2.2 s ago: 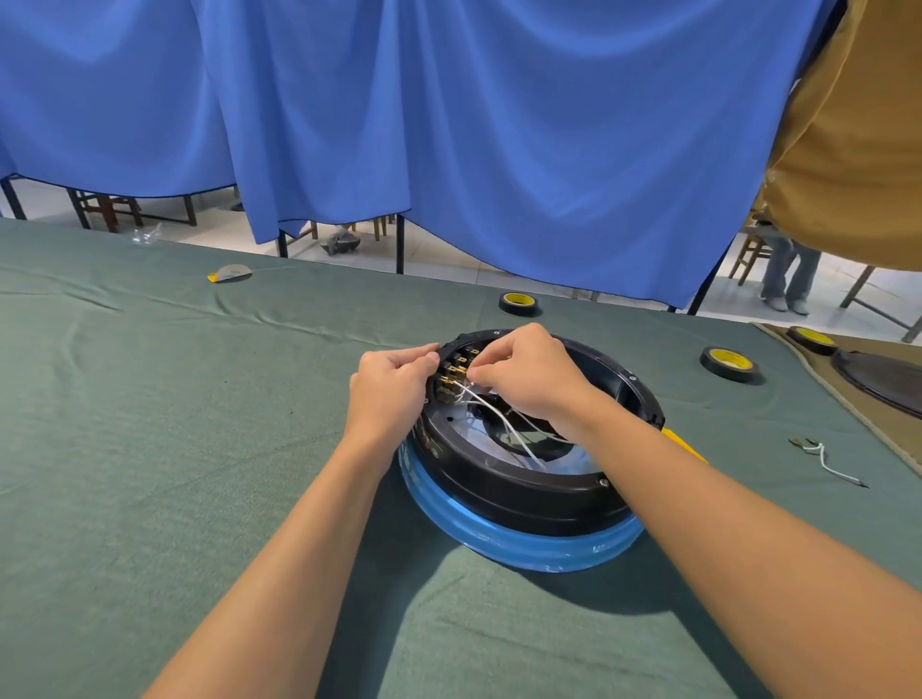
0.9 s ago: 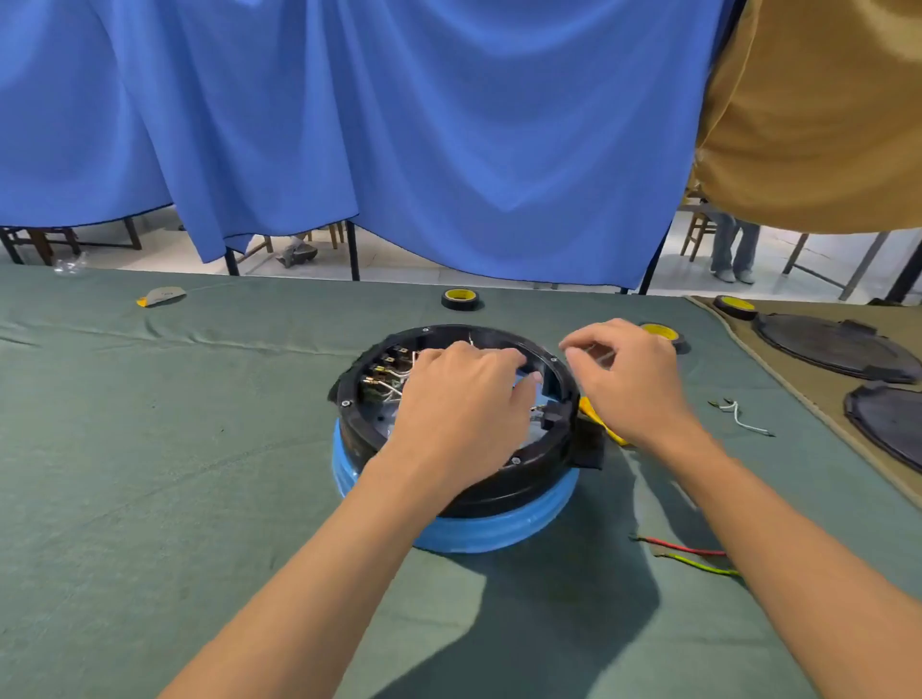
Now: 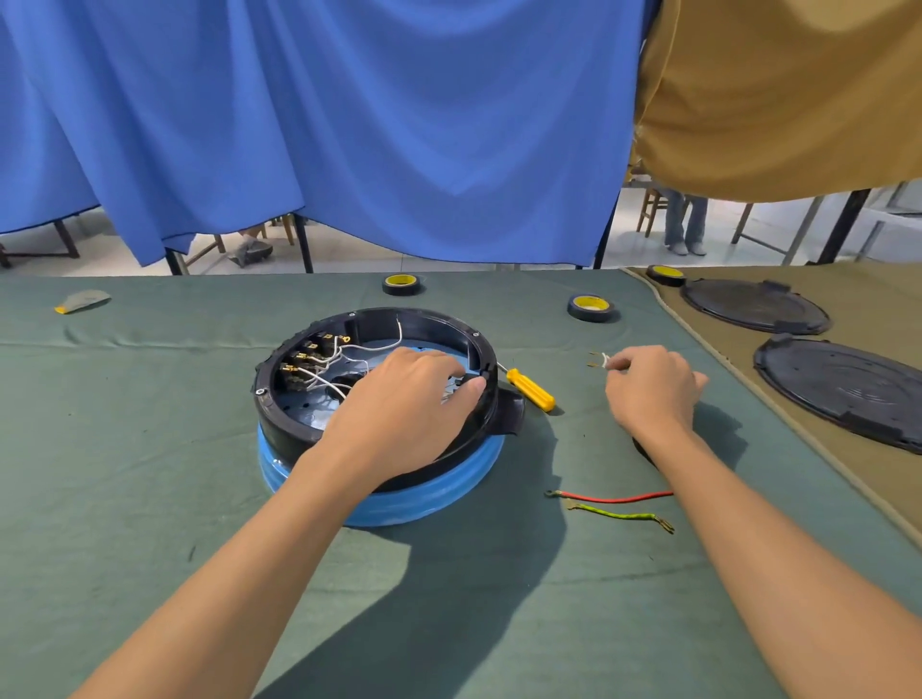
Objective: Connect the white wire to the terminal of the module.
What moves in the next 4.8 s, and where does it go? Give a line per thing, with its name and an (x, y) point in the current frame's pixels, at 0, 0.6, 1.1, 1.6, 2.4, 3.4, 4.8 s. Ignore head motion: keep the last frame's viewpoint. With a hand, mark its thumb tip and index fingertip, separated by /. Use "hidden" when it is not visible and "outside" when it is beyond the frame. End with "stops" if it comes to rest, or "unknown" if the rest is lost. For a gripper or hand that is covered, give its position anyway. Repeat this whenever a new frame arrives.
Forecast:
short white wire: (605, 360) (435, 320) (366, 316) (346, 345) (341, 348) (343, 361) (331, 364)
left hand: (478, 374)/(455, 390) (446, 331)/(450, 326) (361, 298)/(365, 305) (318, 313)/(298, 295) (343, 358)/(323, 320) (338, 363)/(317, 339) (334, 364)/(334, 344)
right hand: (620, 363)/(608, 364) (435, 337)/(439, 304) (402, 264)/(384, 259) (362, 315)/(356, 321) (331, 318)/(328, 328) (342, 332)/(336, 337) (319, 341)/(326, 341)

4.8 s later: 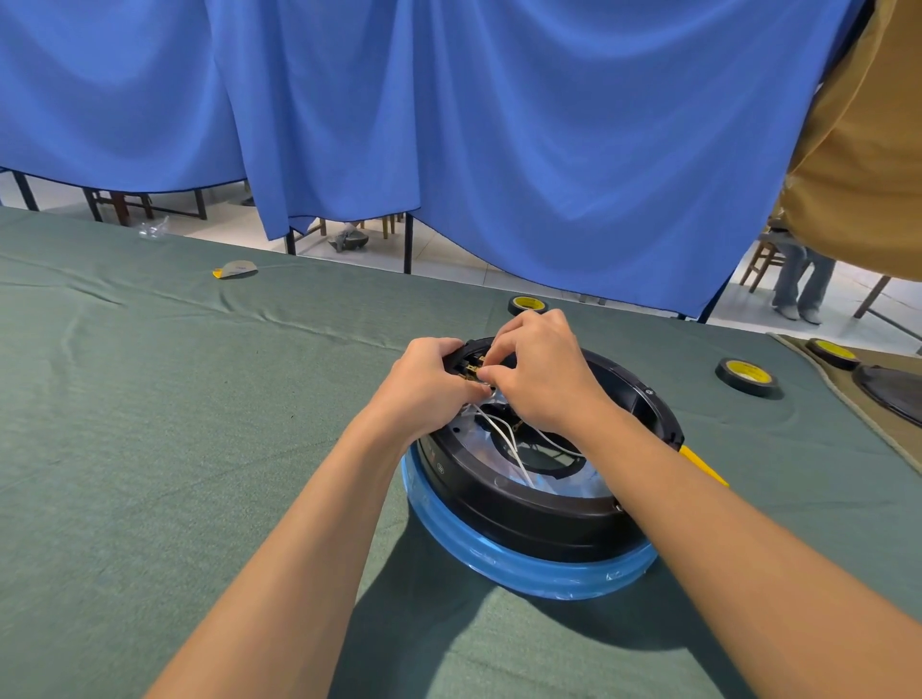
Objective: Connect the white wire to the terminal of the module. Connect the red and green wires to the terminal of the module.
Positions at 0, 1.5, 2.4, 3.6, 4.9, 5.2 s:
short red wire: (822, 645) (822, 645) (918, 694) (761, 471) (647, 387) (621, 383)
left hand: (489, 390)/(491, 368) (658, 431)/(646, 394) (687, 485)/(661, 454) (702, 442)/(708, 432) (630, 374)/(633, 375) (622, 385)/(625, 375)
right hand: (475, 361)/(480, 362) (651, 412)/(666, 446) (781, 616)/(778, 607) (741, 457)/(738, 467) (639, 367)/(636, 329) (626, 378)/(621, 328)

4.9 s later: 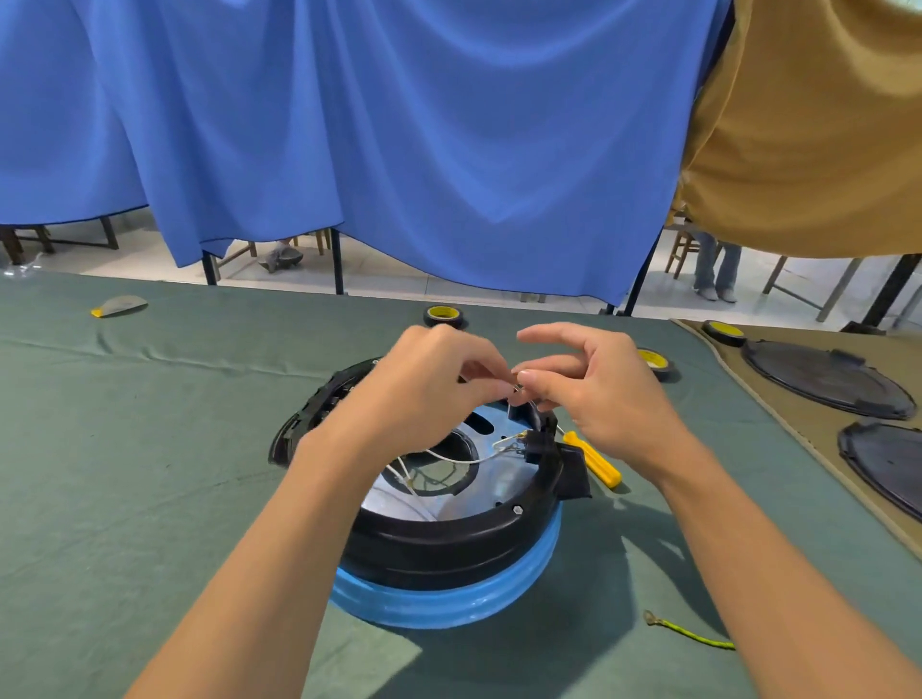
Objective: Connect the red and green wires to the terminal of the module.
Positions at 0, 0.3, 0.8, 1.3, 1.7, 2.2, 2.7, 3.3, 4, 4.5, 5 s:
round black and blue cooker base: (426, 487) (426, 487) (426, 487) (426, 487) (426, 487) (426, 487) (424, 484) (425, 503) (429, 534) stops
short red wire: (521, 392) (500, 390) (504, 448) (512, 451) (487, 456) (457, 462) (498, 451) (475, 487) (493, 493) stops
left hand: (507, 380)/(513, 381) (504, 392)/(506, 381) (499, 444)/(507, 442) (510, 446)/(520, 443) (515, 439)/(523, 442) (489, 416)/(505, 406) (498, 431)/(502, 435) (484, 449)/(507, 455) (480, 435)/(491, 411) (509, 431)/(509, 427) (508, 443)/(514, 446)
right hand: (519, 372)/(514, 335) (508, 384)/(501, 335) (536, 396)/(533, 369) (535, 401)/(533, 371) (529, 401)/(527, 359) (529, 400)/(532, 366) (531, 400)/(525, 373) (520, 403)/(509, 366) (517, 408)/(504, 372) stops

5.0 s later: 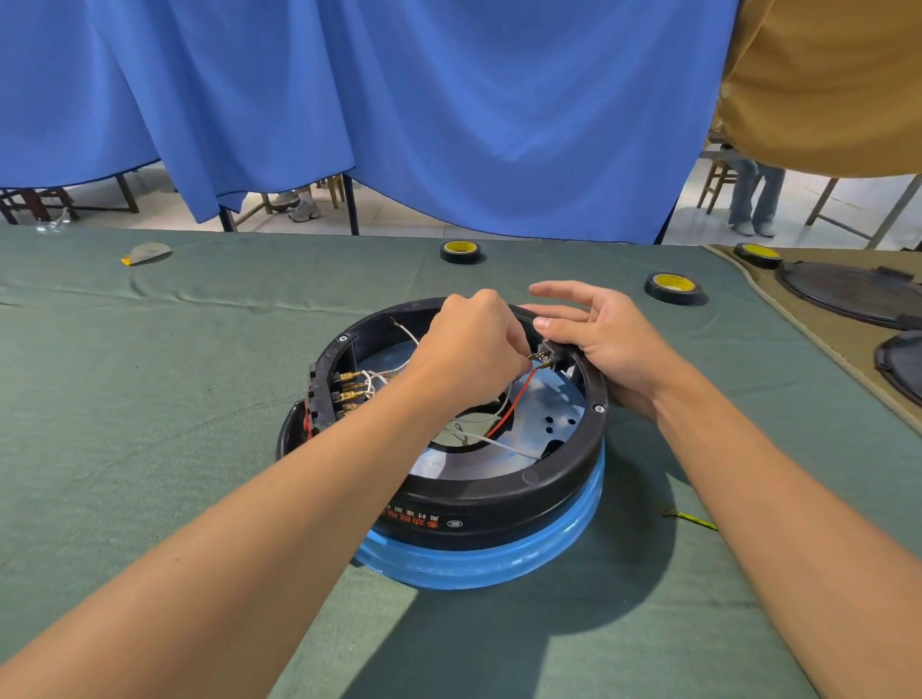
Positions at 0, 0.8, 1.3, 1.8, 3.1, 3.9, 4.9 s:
short green-yellow wire: (691, 520) (691, 520) (691, 520) (691, 520) (746, 537) (569, 341) (514, 342)
left hand: (527, 360)/(534, 362) (522, 357)/(538, 362) (526, 358)/(533, 360) (529, 353)/(519, 372) (610, 371)/(584, 361) (557, 327)/(559, 329) (505, 328)/(513, 337)
right hand: (536, 327)/(528, 297) (535, 326)/(527, 296) (533, 326)/(525, 295) (532, 329)/(525, 295) (676, 530)/(680, 513) (570, 334)/(569, 340) (566, 287)/(559, 281)

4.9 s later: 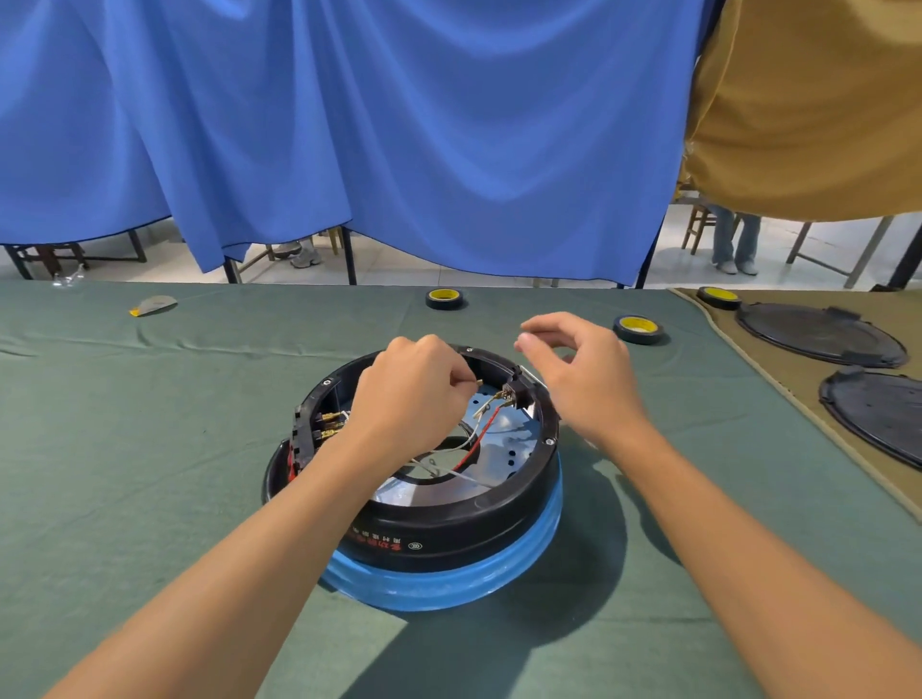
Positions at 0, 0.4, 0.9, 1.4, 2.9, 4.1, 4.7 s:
round black and blue cooker base: (419, 476) (418, 472) (418, 473) (417, 473) (421, 463) (438, 394) (442, 391)
short green-yellow wire: (477, 383) (495, 396) (499, 396) (504, 396) (501, 397) (473, 356) (473, 356)
yellow-handled screwdriver: hidden hidden hidden hidden hidden (575, 410) (627, 417)
left hand: (470, 371)/(478, 378) (484, 388)/(490, 392) (485, 385)/(490, 391) (484, 387)/(491, 392) (504, 391)/(498, 400) (515, 410)/(490, 409) (503, 420)/(484, 375)
right hand: (522, 334)/(517, 329) (529, 362)/(525, 352) (530, 363)/(526, 350) (528, 361)/(522, 347) (538, 367)/(520, 345) (582, 419)/(596, 421) (633, 424)/(653, 441)

